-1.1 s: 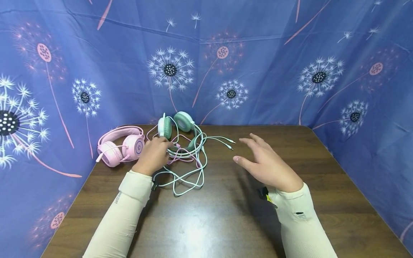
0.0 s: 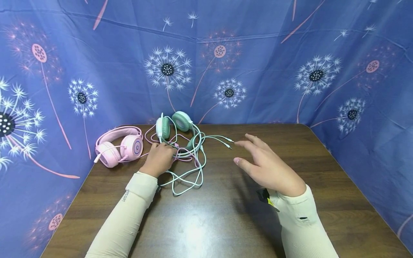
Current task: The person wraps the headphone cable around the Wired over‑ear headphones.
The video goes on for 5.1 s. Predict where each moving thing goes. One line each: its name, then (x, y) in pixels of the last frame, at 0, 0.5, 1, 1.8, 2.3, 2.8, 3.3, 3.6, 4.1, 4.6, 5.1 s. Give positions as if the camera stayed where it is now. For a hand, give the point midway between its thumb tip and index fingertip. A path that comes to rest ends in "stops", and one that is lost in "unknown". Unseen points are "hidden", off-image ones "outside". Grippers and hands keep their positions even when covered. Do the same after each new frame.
mint green wired headphones: (177, 134) (177, 134) (173, 132) (174, 130) (182, 126) (182, 119) (179, 112) (179, 110) (178, 111) (175, 111) (155, 110)
left hand: (177, 156) (178, 156) (179, 149) (176, 137) (178, 133) (170, 130) (158, 129) (151, 132) (144, 135) (136, 133) (117, 127)
right hand: (239, 152) (240, 153) (240, 153) (240, 152) (236, 154) (233, 156) (227, 158) (200, 168) (173, 191) (175, 186) (212, 181)

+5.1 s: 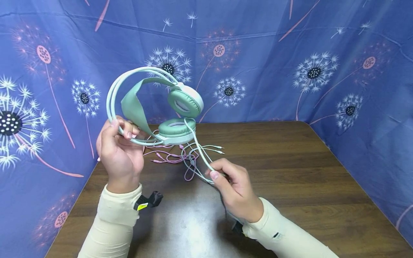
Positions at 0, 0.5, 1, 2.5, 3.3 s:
mint green wired headphones: (157, 108) (155, 110) (156, 119) (194, 150) (191, 150)
left hand: (121, 124) (113, 119) (111, 117) (161, 134) (147, 133)
right hand: (213, 176) (257, 154) (275, 151) (207, 114) (252, 97)

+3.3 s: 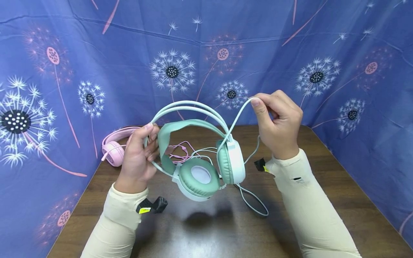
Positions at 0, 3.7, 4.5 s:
mint green wired headphones: (196, 150) (194, 136) (187, 133)
left hand: (153, 133) (147, 137) (139, 136)

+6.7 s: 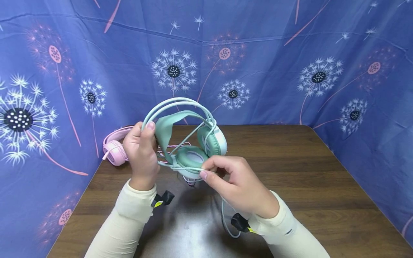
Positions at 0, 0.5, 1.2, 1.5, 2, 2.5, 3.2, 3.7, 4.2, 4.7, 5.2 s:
mint green wired headphones: (185, 138) (186, 146) (189, 157) (191, 159) (189, 162) (189, 168) (193, 165) (192, 161) (178, 149) (176, 142) (174, 139)
left hand: (153, 132) (153, 138) (157, 142) (154, 142) (143, 142) (141, 142) (143, 139) (134, 137) (117, 135) (115, 140) (117, 141)
right hand: (205, 178) (212, 174) (237, 158) (245, 151) (249, 146) (240, 142) (227, 140) (218, 145) (211, 174) unknown

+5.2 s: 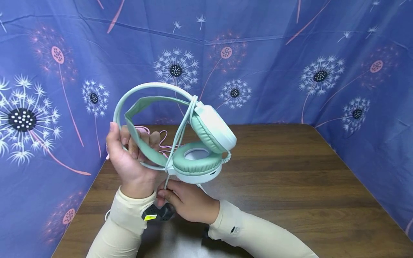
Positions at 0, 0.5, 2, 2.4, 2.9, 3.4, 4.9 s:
mint green wired headphones: (177, 135) (176, 129) (180, 129) (184, 130) (190, 135) (193, 141) (204, 157)
left hand: (120, 136) (124, 134) (134, 135) (140, 134) (154, 132) (166, 131) (161, 137)
right hand: (161, 199) (163, 196) (180, 200) (192, 189) (204, 172) (219, 159) (253, 127)

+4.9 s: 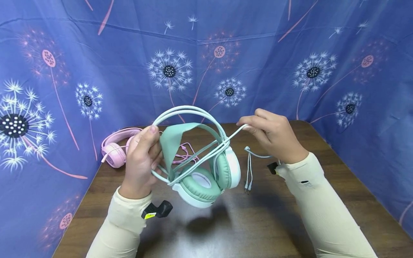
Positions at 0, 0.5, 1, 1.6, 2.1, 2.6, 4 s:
mint green wired headphones: (197, 156) (195, 159) (196, 160) (200, 168) (200, 169) (203, 167) (192, 142)
right hand: (245, 126) (232, 127) (222, 133) (219, 143) (205, 150) (197, 155) (165, 182)

